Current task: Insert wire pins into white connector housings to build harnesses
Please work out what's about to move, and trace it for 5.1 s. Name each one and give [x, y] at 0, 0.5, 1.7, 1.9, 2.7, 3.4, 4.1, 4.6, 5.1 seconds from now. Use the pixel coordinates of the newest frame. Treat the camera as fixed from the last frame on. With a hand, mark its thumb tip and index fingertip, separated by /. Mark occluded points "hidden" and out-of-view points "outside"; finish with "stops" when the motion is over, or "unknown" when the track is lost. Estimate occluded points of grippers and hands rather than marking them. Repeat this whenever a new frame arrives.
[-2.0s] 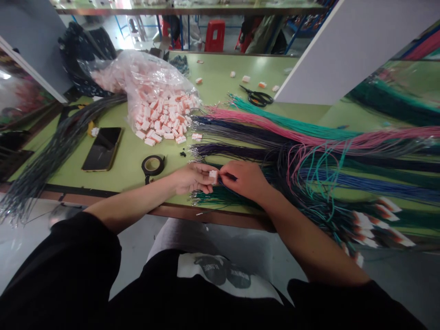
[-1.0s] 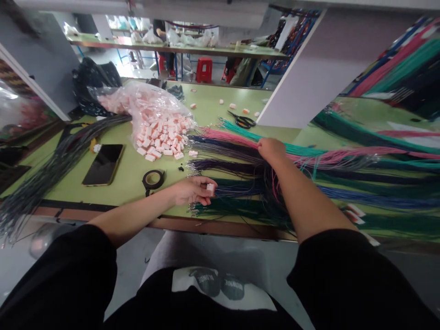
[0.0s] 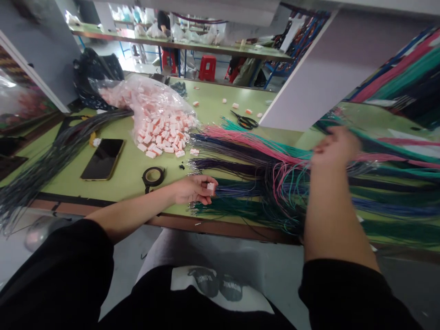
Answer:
pink wire: [316, 152] [251, 174] [259, 186] [259, 186] [260, 187] [260, 187] [261, 187] [257, 187] hidden
teal wire: hidden hidden hidden hidden hidden hidden hidden [256, 139] [259, 172]
left hand: [215, 196]/[216, 186] [213, 193]/[215, 182] [213, 186]/[214, 182] [214, 186]/[214, 184] [217, 187]/[214, 189] [219, 191]/[216, 190] [220, 192]/[218, 192] [218, 190]/[217, 187] [216, 189]/[213, 183]
right hand: [340, 123]/[307, 125] [220, 174]/[215, 171] [224, 183]/[223, 189] [221, 183]/[220, 190] [219, 185]/[220, 188] [252, 153]/[249, 153] [274, 137]/[271, 137] [250, 142]/[246, 141] [215, 179]/[212, 181]

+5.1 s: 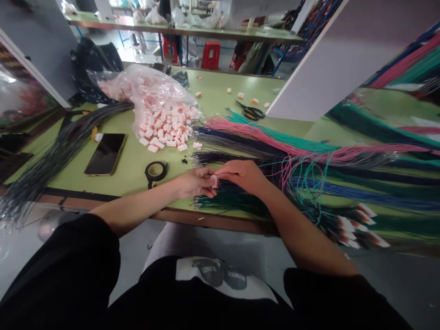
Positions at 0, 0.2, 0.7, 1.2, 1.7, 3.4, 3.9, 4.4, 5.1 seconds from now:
white connector housing with wires: [214, 181] [215, 181] [215, 181] [215, 180] [214, 181] [252, 143] [255, 150] stops
black tape roll: [156, 171] [156, 171] [156, 171] [156, 171] [156, 171] [156, 171] [152, 171] [292, 150] [293, 174]
teal wire: [266, 165] [270, 170] [265, 169] [267, 170] [270, 174] hidden hidden hidden hidden
left hand: [220, 183]/[217, 177] [220, 183]/[217, 177] [220, 184]/[217, 177] [224, 182]/[216, 178] [222, 181]/[216, 178] [266, 158]/[273, 164] [266, 161]/[266, 165] unknown
right hand: [219, 173]/[216, 175] [228, 170]/[218, 169] [227, 177]/[225, 181] [226, 175]/[225, 182] [226, 175]/[224, 180] [267, 174]/[267, 172] [155, 178]/[156, 174] [296, 156]/[279, 160] [302, 176]/[303, 175]

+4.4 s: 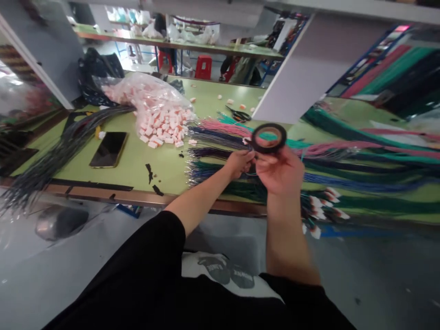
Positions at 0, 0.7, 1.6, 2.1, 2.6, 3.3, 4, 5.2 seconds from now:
white connector housing with wires: [243, 143] [245, 142] [255, 147] [271, 146] [272, 144] [269, 140] [276, 143] [277, 154]
black tape roll: [269, 138] [273, 163] [282, 146] [281, 140] [283, 141] [258, 165] hidden hidden
right hand: [271, 143]/[260, 148] [281, 164]/[281, 163] [284, 137]/[280, 133] [273, 142]/[278, 133] [275, 140]/[283, 133] [268, 160]/[263, 153] [261, 156]/[253, 151] [263, 157]/[264, 155]

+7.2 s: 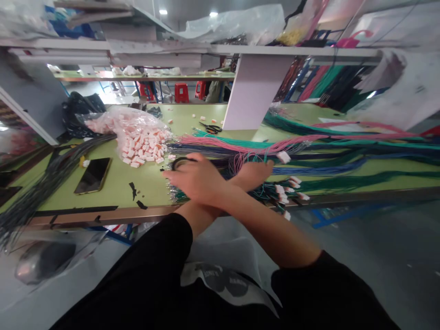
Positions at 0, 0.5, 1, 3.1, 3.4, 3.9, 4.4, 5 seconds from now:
black tape roll: [183, 165] [161, 180] [143, 193] stops
left hand: [273, 172]/[271, 174] [255, 191]/[261, 181] [220, 195]/[220, 182] [220, 196]/[216, 189] [220, 196]/[216, 189] [219, 195]/[215, 188] [194, 154]/[198, 152] [171, 157]/[172, 154]

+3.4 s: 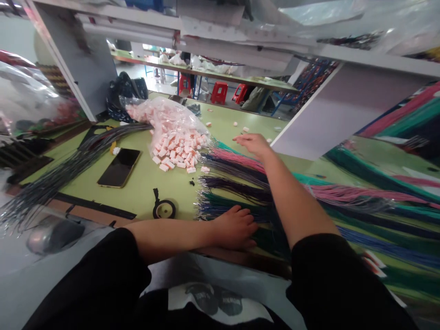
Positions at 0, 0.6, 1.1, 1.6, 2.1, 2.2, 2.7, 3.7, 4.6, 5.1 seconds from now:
white connector housing: [205, 169] [205, 169] [204, 167] [202, 164] [201, 162] [195, 159] [221, 204] [220, 208] [218, 213] [217, 213]
left hand: [254, 243]/[249, 229] [253, 242]/[248, 228] [238, 183]/[241, 179] [202, 170]/[203, 166] [206, 164]/[205, 158] [202, 158]/[200, 151] [224, 213]/[222, 206] [224, 214]/[227, 206] [225, 215]/[218, 214] [225, 216]/[218, 212]
right hand: [236, 141]/[233, 141] [224, 145]/[219, 143] [248, 206]/[239, 204] [215, 227]/[211, 226] [221, 225]/[219, 229] [226, 223]/[226, 225] [230, 216]/[226, 214] [229, 216]/[227, 222] [223, 217]/[219, 220] [222, 218]/[218, 222]

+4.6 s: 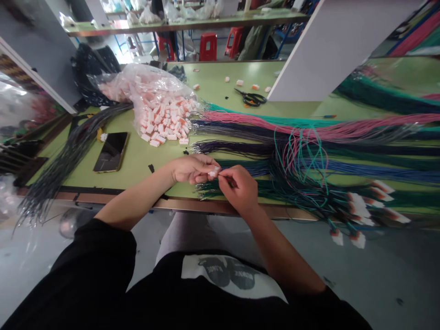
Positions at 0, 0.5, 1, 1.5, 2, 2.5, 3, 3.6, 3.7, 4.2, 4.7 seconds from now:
white connector housing: [213, 171] [212, 172] [207, 192] [205, 190] [206, 186] [212, 177] [215, 174] [215, 174] [216, 174] [216, 175] [211, 190]
blue wire: hidden hidden hidden [243, 168] [256, 163] [231, 163] [226, 175] [225, 177] [225, 178] [222, 177] [228, 178]
left hand: [220, 172]/[215, 174] [219, 173]/[215, 172] [207, 199]/[211, 193] [208, 197]/[209, 192] [209, 194]/[211, 187] [214, 181]/[220, 174] [217, 181]/[217, 174] [220, 180]/[219, 176] [220, 181]/[220, 175] [221, 183]/[219, 177] [214, 199]/[213, 193]
right hand: [221, 176]/[217, 180] [220, 177]/[217, 182] [240, 176]/[236, 177] [251, 169]/[245, 168] [260, 162]/[254, 167] [235, 164]/[227, 165] [231, 176]/[227, 180] [230, 179]/[226, 184] [229, 180]/[226, 184] [222, 182]/[219, 186] [242, 162]/[236, 162]

